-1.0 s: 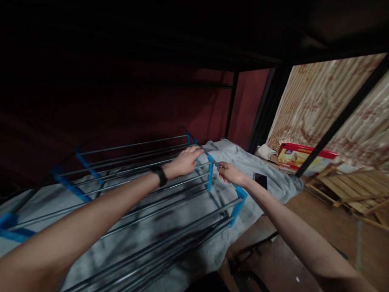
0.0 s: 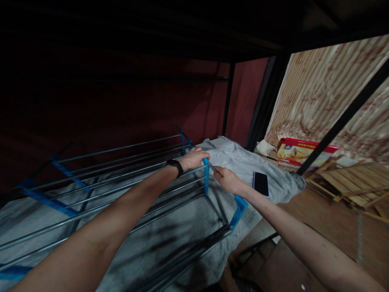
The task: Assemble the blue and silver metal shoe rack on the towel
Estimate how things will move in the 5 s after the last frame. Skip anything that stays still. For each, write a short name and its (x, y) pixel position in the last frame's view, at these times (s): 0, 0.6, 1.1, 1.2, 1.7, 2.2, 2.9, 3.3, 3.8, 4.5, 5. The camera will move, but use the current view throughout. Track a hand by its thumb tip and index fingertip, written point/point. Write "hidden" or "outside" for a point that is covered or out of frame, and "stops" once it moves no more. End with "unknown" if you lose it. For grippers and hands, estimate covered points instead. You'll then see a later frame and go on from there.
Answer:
blue and silver metal shoe rack: (135, 204) (136, 202) (135, 201) (137, 200) (142, 197) (142, 198) (142, 196) (141, 196) (142, 197) (142, 194) (142, 190)
right hand: (215, 174)/(211, 176) (215, 175)/(213, 173) (215, 175)/(212, 173) (215, 175)/(212, 174) (215, 173)/(213, 174) (213, 174)/(211, 174) (215, 173)/(212, 175) (215, 174)/(212, 175) (214, 173)/(210, 176) (210, 171)/(210, 175) (208, 168)/(210, 175)

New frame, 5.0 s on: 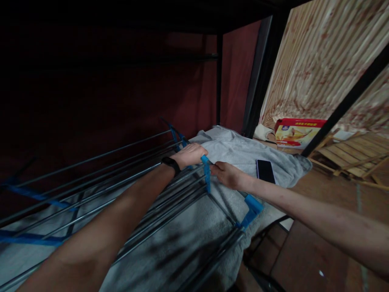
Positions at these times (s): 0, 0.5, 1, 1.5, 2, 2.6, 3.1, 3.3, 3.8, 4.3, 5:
blue and silver metal shoe rack: (131, 207) (136, 200) (138, 200) (126, 210) (124, 204) (122, 216) (125, 218) (129, 214) (130, 214) (118, 247) outside
left hand: (203, 159)/(201, 162) (204, 159)/(205, 161) (205, 158)/(205, 159) (206, 159)/(206, 162) (203, 155)/(206, 159) (203, 155)/(207, 158) (199, 155)/(203, 155) (201, 153)/(204, 157) (200, 153)/(203, 156) (197, 194)/(212, 185) outside
right hand: (209, 166)/(212, 175) (206, 165)/(212, 172) (207, 164)/(213, 170) (211, 167)/(215, 175) (211, 165)/(218, 173) (210, 164)/(213, 173) (364, 206)/(335, 197) (331, 208)/(306, 198) (260, 180)/(244, 187) (274, 187)/(251, 183) (263, 236)/(265, 224)

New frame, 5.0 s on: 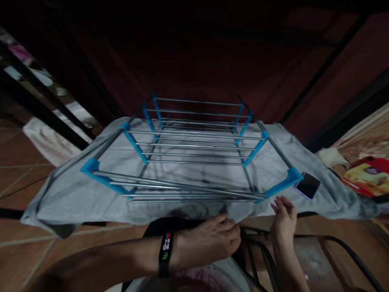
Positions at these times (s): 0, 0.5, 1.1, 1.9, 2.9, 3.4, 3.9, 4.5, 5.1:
silver metal rod: (173, 184) (173, 184) (178, 184) (188, 169) (182, 170) (178, 171) stops
silver metal rod: hidden hidden hidden hidden hidden hidden (176, 192) (178, 182) (181, 183)
left hand: (231, 245)/(236, 246) (221, 224)/(230, 214) (247, 201)/(260, 196) (254, 178)/(272, 172) (255, 181)/(268, 174) (255, 201)/(272, 199) (225, 193)/(225, 188) (234, 187)/(236, 185) (254, 188)/(259, 184)
right hand: (277, 202)/(282, 200) (249, 206)/(245, 200) (259, 201)/(262, 201) (290, 185)/(297, 171) (286, 191)/(293, 172) (297, 198)/(309, 184) (252, 209)/(255, 204) (270, 199)/(276, 188) (270, 189)/(268, 184)

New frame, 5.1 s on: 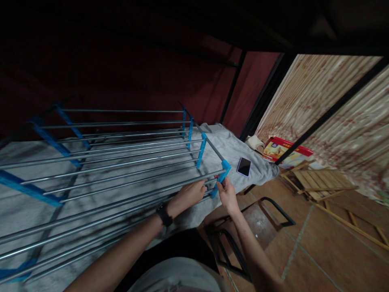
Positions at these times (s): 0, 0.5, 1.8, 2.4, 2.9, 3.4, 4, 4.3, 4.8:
blue and silver metal shoe rack: (131, 174) (132, 173) (138, 172) (139, 172) (138, 172) (131, 184) stops
silver metal rod: (122, 215) (128, 211) (135, 208) (135, 209) (134, 210) (122, 226) stops
left hand: (204, 187)/(208, 181) (217, 182)/(217, 175) (220, 181)/(216, 181) (218, 181)/(216, 180) (219, 182)/(218, 180) (211, 201)/(217, 189) (103, 269)/(113, 261) outside/(53, 287) (43, 289)/(43, 283)
right hand: (217, 183)/(216, 179) (217, 181)/(216, 179) (220, 182)/(216, 181) (219, 184)/(215, 181) (219, 186)/(216, 180) (226, 194)/(229, 182) (161, 233)/(147, 228) (139, 235)/(129, 232) (117, 265)/(94, 271)

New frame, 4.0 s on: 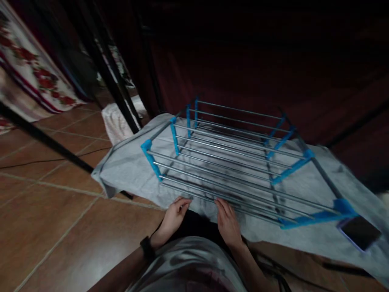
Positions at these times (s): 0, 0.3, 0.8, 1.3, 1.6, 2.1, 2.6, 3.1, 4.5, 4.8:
blue and silver metal shoe rack: (228, 164) (228, 164) (228, 164) (216, 159) (216, 160) (216, 161) (217, 163) stops
left hand: (188, 203)/(191, 203) (166, 195)/(167, 192) (166, 189)/(165, 186) (158, 178)/(156, 170) (159, 175)/(160, 171) (159, 175)/(161, 172) (158, 183)/(157, 172) (160, 186)/(163, 181) stops
right hand: (221, 212)/(214, 200) (206, 200)/(200, 193) (194, 208)/(184, 200) (191, 188)/(183, 181) (189, 187)/(184, 181) (190, 187)/(184, 181) (185, 200)/(176, 192) (193, 194)/(190, 191) stops

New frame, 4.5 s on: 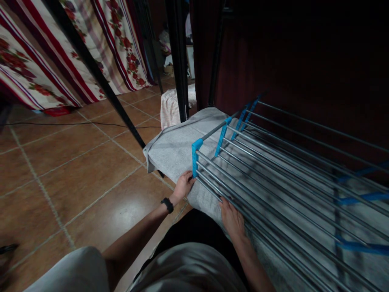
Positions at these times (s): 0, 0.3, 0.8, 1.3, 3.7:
blue and silver metal shoe rack: (275, 190) (276, 189) (272, 188) (273, 188) (274, 178)
left hand: (196, 179)/(197, 179) (195, 179)/(197, 177) (195, 181)/(194, 179) (196, 181)/(194, 180) (212, 163)/(210, 161)
right hand: (221, 204)/(221, 198) (221, 204)/(221, 197) (221, 205)/(220, 199) (220, 204)/(221, 198) outside

